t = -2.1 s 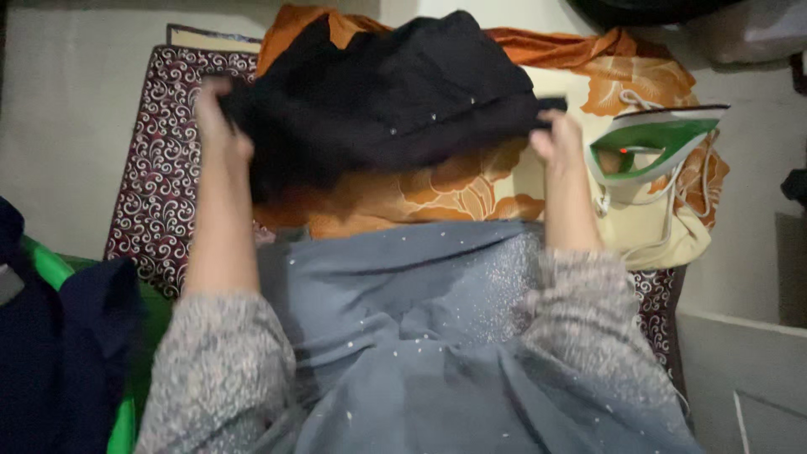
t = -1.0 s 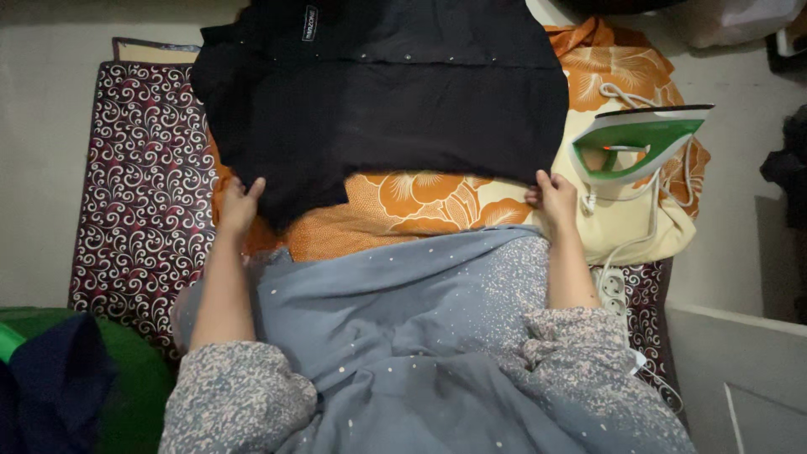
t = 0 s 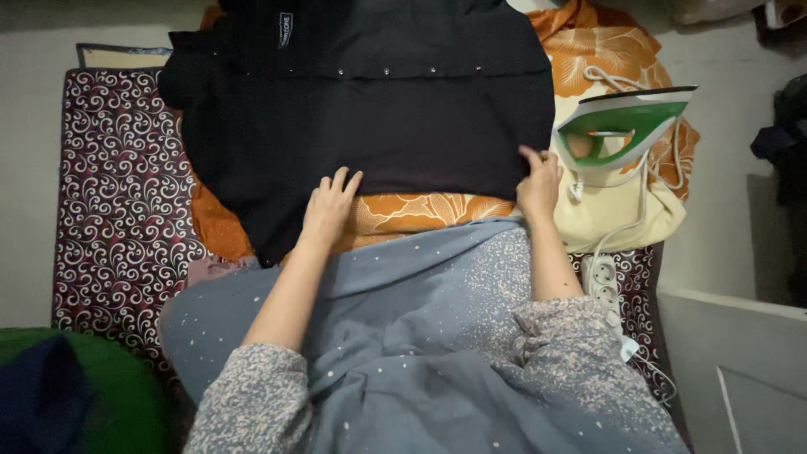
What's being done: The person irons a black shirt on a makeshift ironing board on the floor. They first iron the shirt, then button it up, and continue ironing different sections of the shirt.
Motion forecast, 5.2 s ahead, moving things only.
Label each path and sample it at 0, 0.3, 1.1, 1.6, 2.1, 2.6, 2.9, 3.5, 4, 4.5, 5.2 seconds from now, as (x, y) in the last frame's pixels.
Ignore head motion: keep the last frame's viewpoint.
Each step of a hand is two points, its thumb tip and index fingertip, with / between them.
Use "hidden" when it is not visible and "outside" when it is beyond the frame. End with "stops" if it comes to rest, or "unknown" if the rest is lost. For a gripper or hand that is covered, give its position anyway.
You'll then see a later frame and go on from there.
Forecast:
green and white iron: (618, 129) (618, 129) (597, 103) (383, 145) (520, 163) (386, 172) (271, 186) (144, 199) (230, 203) (319, 178) (215, 115)
left hand: (342, 199)/(358, 168) (357, 203)/(374, 178) (390, 216)/(393, 184) (329, 213)/(331, 189) (314, 209)/(312, 193) (296, 218)/(300, 206) (260, 214)/(250, 198) (213, 200)/(213, 208) (256, 189)/(243, 171) (312, 212)/(242, 193) (318, 211)/(251, 193)
right hand: (534, 177)/(529, 147) (479, 171)/(476, 159) (581, 135)/(620, 118) (387, 141)/(407, 125) (518, 151)/(543, 145) (416, 154)/(443, 143) (350, 165)/(374, 147) (296, 171)/(327, 156) (352, 184)/(371, 160) (389, 157)/(410, 133) (302, 96)/(334, 83)

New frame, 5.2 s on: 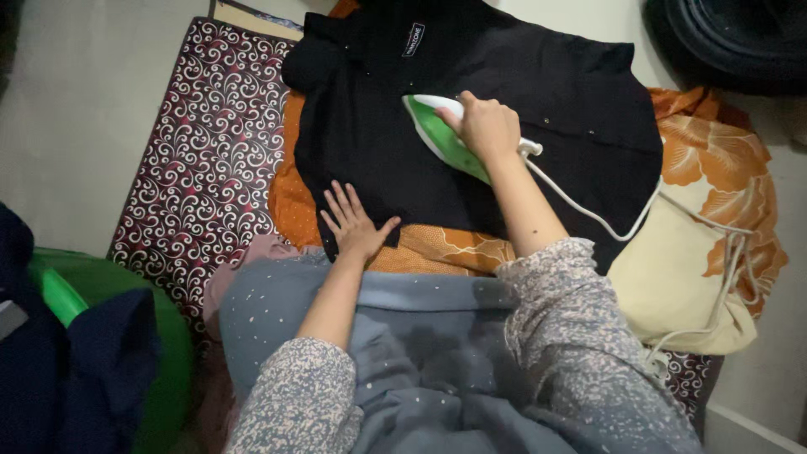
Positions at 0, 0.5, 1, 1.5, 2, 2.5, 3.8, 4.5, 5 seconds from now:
green and white iron: (459, 135) (497, 144) (642, 190) (479, 128) (581, 156) (589, 173) (562, 225) (526, 218) (436, 191)
left hand: (399, 220)/(343, 185) (416, 235)/(376, 191) (428, 255)/(407, 212) (427, 253)/(406, 212) (426, 252)/(405, 211) (428, 251)/(407, 210) (417, 247)/(415, 214) (395, 226)/(398, 215) (394, 217)/(382, 218)
right hand: (435, 114)/(464, 109) (481, 125)/(508, 121) (636, 166)/(665, 167) (456, 109)/(486, 105) (572, 144)/(600, 130) (579, 162)/(604, 153) (545, 221)/(568, 203) (508, 207)/(536, 200) (412, 175)/(443, 166)

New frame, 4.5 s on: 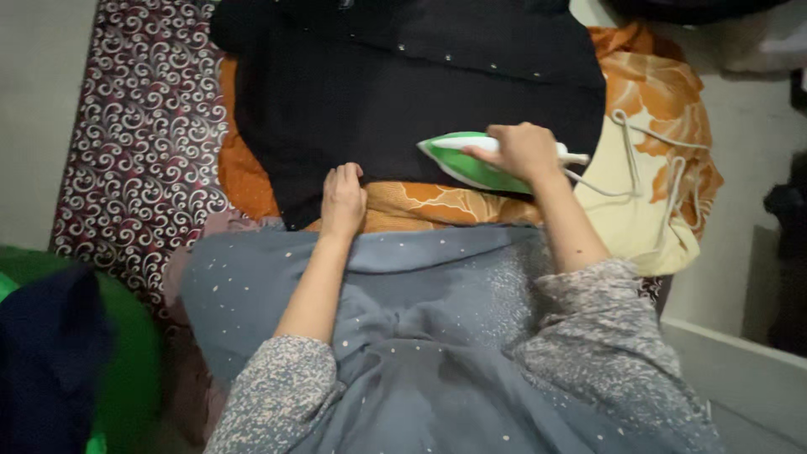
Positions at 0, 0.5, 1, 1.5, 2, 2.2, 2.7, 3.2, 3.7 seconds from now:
green and white iron: (485, 160) (391, 143) (365, 131) (368, 81) (403, 90) (496, 108) (504, 109) (416, 86) (596, 139)
left hand: (357, 187)/(358, 175) (354, 177)/(342, 179) (352, 178)/(316, 142) (357, 182)/(318, 141) (349, 185)/(312, 148) (349, 175)/(308, 151) (351, 178)/(306, 159) stops
right hand: (466, 151)/(494, 141) (364, 127)/(396, 116) (346, 114)/(373, 106) (348, 57)/(372, 47) (388, 66)/(413, 59) (488, 83)/(512, 80) (490, 89)/(512, 80) (394, 65)/(416, 50) (597, 107)/(622, 114)

